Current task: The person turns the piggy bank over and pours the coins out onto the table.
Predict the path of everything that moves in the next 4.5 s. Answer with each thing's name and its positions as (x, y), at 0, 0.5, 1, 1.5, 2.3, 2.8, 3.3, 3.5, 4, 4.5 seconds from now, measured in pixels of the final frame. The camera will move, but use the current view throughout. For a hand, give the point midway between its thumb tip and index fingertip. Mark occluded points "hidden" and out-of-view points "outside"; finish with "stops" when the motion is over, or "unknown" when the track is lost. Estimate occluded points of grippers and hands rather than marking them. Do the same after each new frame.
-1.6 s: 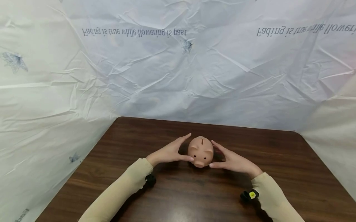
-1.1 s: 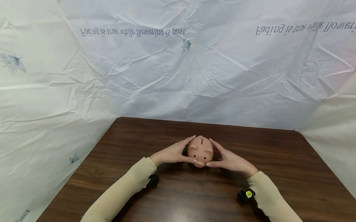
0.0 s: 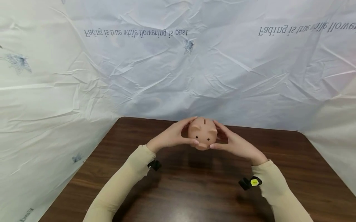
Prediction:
pink piggy bank: (202, 133) (202, 127) (201, 132) (201, 134) (203, 134) (203, 131) (200, 122) stops
round black plug: hidden hidden hidden (201, 149) (203, 142) (204, 139) (202, 131) stops
left hand: (199, 129) (198, 122) (198, 124) (197, 125) (198, 127) (198, 126) (196, 120) stops
right hand: (214, 133) (215, 126) (213, 129) (213, 129) (214, 129) (217, 129) (212, 130) (206, 134) stops

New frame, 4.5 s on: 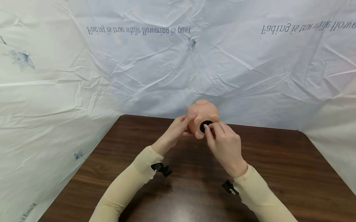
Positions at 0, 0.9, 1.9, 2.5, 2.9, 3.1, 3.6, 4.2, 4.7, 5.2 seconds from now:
pink piggy bank: (203, 118) (201, 118) (201, 118) (201, 119) (199, 120) (198, 122) stops
round black plug: (206, 126) (202, 126) (203, 125) (202, 128) (200, 129) (199, 131) (200, 131) (207, 125) (235, 113) (250, 119)
right hand: (209, 130) (206, 128) (207, 126) (204, 132) (206, 132) (206, 132) (204, 133) (211, 123) (239, 114) (254, 120)

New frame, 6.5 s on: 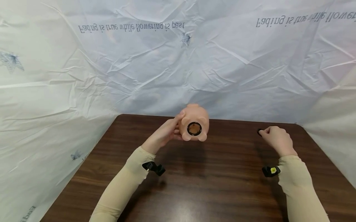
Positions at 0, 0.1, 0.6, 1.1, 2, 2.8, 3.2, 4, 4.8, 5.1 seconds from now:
pink piggy bank: (194, 123) (194, 123) (193, 123) (193, 123) (195, 123) (199, 144) (199, 146) (202, 129) (201, 134) (201, 133)
round black plug: (260, 132) (260, 133) (258, 142) (253, 142) (255, 145) stops
left hand: (189, 118) (189, 118) (188, 119) (189, 118) (190, 119) (196, 140) (196, 142) (195, 123) (195, 133) (195, 133)
right hand: (266, 137) (266, 138) (265, 145) (262, 147) unknown

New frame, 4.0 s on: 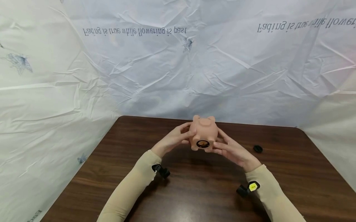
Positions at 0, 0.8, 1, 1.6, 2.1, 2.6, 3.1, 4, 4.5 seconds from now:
left hand: (197, 127) (197, 137) (197, 137) (198, 138) (198, 137) (195, 133) (195, 132) (197, 135) (197, 136)
right hand: (216, 134) (213, 138) (211, 138) (211, 138) (212, 138) (212, 132) (212, 132) (210, 136) (210, 139)

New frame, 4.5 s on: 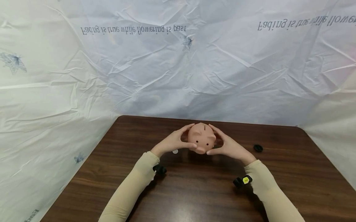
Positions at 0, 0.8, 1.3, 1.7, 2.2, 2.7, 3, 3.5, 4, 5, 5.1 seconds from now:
pink piggy bank: (201, 138) (200, 136) (199, 136) (200, 132) (201, 133) (201, 135) (200, 136) (199, 140) (201, 128) (199, 140) (200, 139)
left hand: (196, 135) (194, 134) (194, 131) (194, 132) (195, 133) (195, 134) (194, 132) (193, 136) (193, 127) (193, 136) (193, 135)
right hand: (210, 138) (210, 134) (209, 135) (210, 134) (210, 134) (210, 136) (210, 134) (209, 137) (213, 130) (209, 139) (210, 138)

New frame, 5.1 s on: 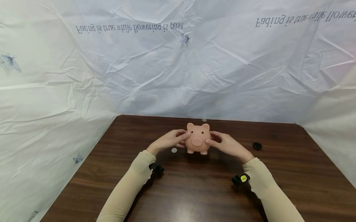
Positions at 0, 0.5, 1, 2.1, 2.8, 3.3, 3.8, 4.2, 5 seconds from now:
pink piggy bank: (198, 138) (198, 129) (199, 127) (196, 136) (202, 124) (195, 138) (195, 137) (198, 127) (197, 129)
left hand: (191, 134) (190, 129) (190, 128) (190, 131) (192, 127) (192, 131) (191, 129) (191, 123) (190, 130)
right hand: (208, 137) (210, 132) (212, 130) (207, 134) (218, 128) (205, 134) (206, 131) (211, 128) (209, 132)

